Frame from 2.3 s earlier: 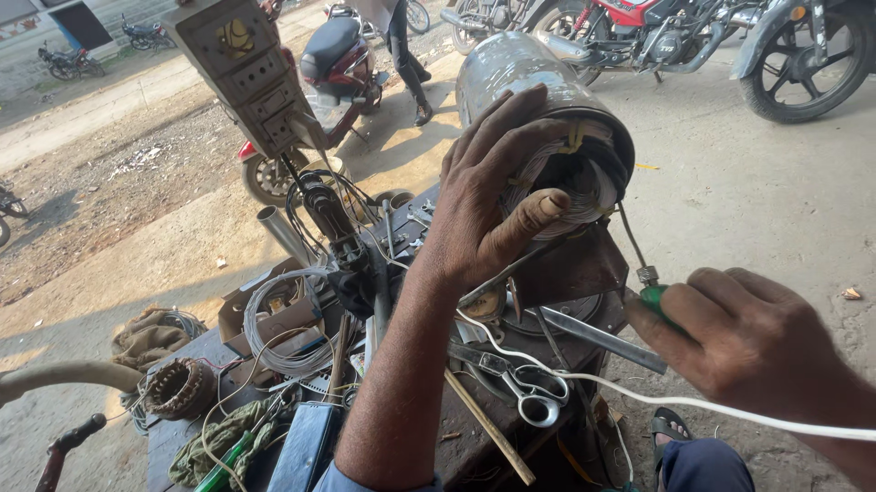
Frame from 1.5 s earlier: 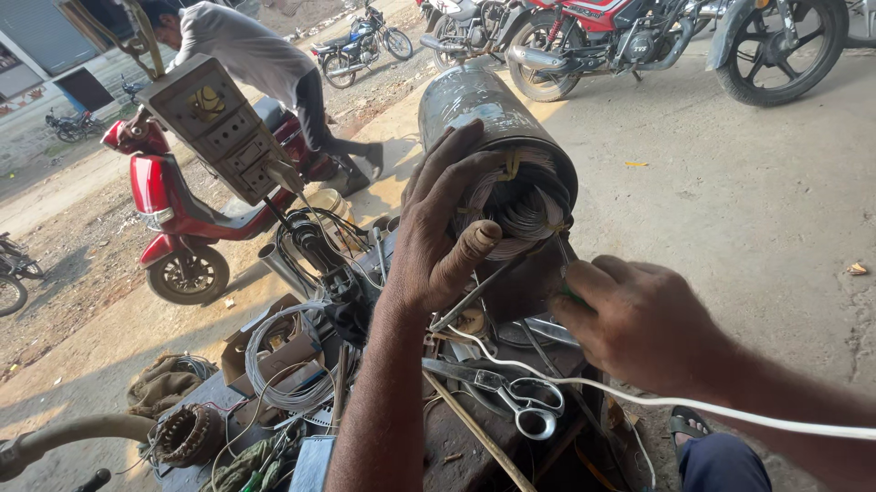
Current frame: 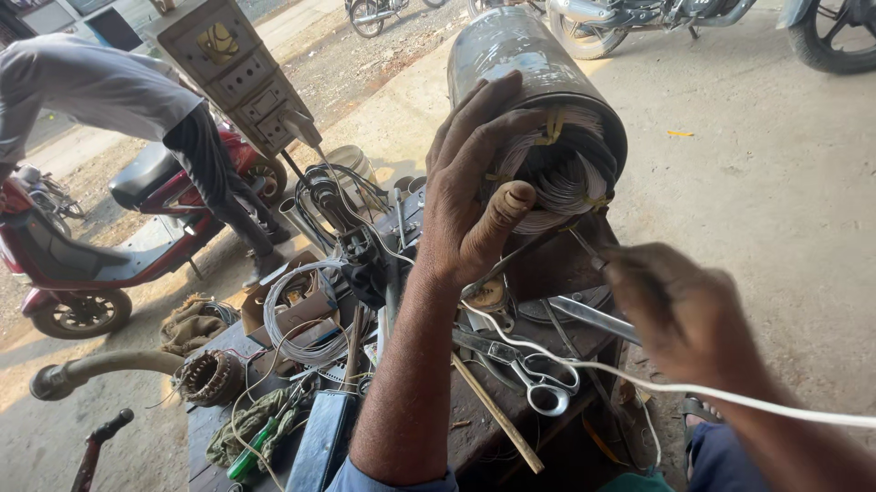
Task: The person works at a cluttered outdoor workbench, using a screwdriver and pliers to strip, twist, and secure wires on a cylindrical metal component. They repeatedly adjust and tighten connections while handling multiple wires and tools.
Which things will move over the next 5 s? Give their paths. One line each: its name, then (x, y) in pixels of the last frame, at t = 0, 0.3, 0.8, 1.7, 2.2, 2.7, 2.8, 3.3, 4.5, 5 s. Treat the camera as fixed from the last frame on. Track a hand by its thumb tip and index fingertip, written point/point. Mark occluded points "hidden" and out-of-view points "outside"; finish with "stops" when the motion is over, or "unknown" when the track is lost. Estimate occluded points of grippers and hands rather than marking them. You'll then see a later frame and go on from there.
green-handled screwdriver: (602, 265) (618, 246) (597, 284) (585, 292) stops
left hand: (533, 194)/(530, 122) (533, 194)/(530, 122) (529, 193)/(528, 123) (452, 281)/(440, 212) (362, 429)/(360, 423) (268, 423)/(269, 421) (321, 420)/(321, 417) outside (514, 409)/(519, 418) (581, 433)/(594, 448)
right hand: (620, 272)/(608, 265) (636, 250)/(625, 241) (595, 307)/(599, 277) (621, 347)/(645, 296) (659, 452)/(658, 442) (647, 457)/(643, 445) (652, 461)/(648, 449) (656, 444)/(666, 429) (682, 435)/(699, 433) (688, 417)/(709, 411)

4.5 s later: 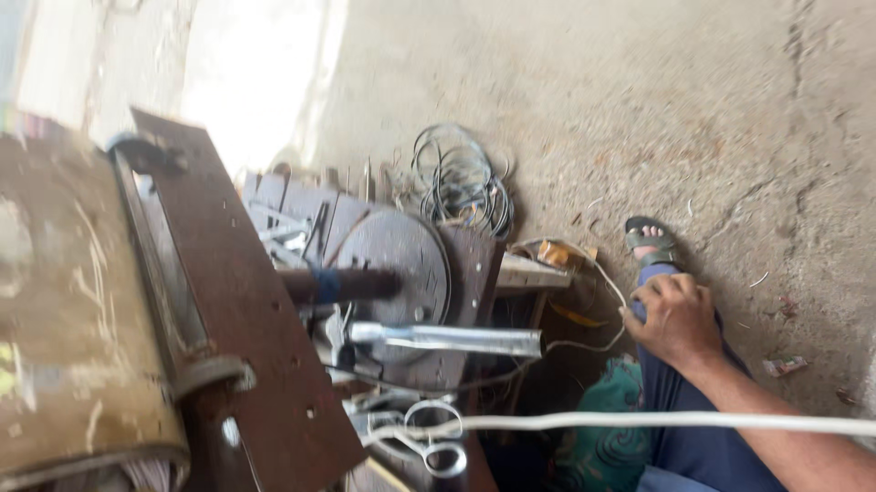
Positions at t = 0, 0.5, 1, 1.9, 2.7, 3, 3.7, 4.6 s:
thin yellow tying strip: hidden hidden (553, 380) (532, 420) (537, 487) (520, 478) outside outside
left hand: (482, 360)/(491, 362) (543, 355)/(562, 360) (543, 408)/(572, 415) outside outside outside outside outside
right hand: (624, 314)/(639, 300) (622, 293)/(638, 271) (574, 378)/(566, 400) (633, 383)/(612, 369) (635, 428)/(626, 409) (617, 442)/(607, 433) (592, 464)/(574, 438) outside/(523, 441)

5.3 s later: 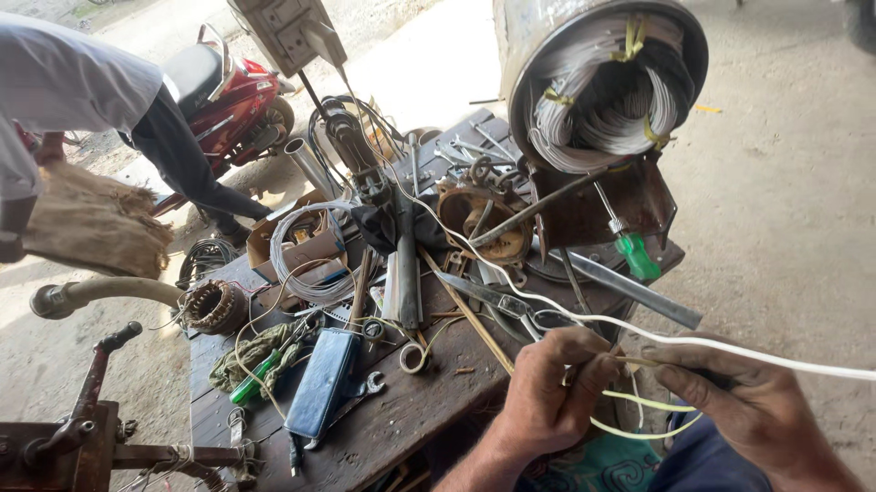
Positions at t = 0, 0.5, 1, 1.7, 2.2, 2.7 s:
thin yellow tying strip: (641, 403) (757, 243) (648, 154) (610, 145) (615, 137) (630, 259)
left hand: (609, 359)/(606, 351) (606, 285)/(610, 256) (640, 279)/(678, 248) (623, 289)/(651, 262) (633, 297)/(647, 260) (568, 228)/(593, 231)
right hand: (669, 378)/(655, 359) (832, 190)/(834, 184) (698, 179)/(704, 166) (642, 173)/(621, 152) (655, 169)/(633, 150) (703, 305)/(679, 284)

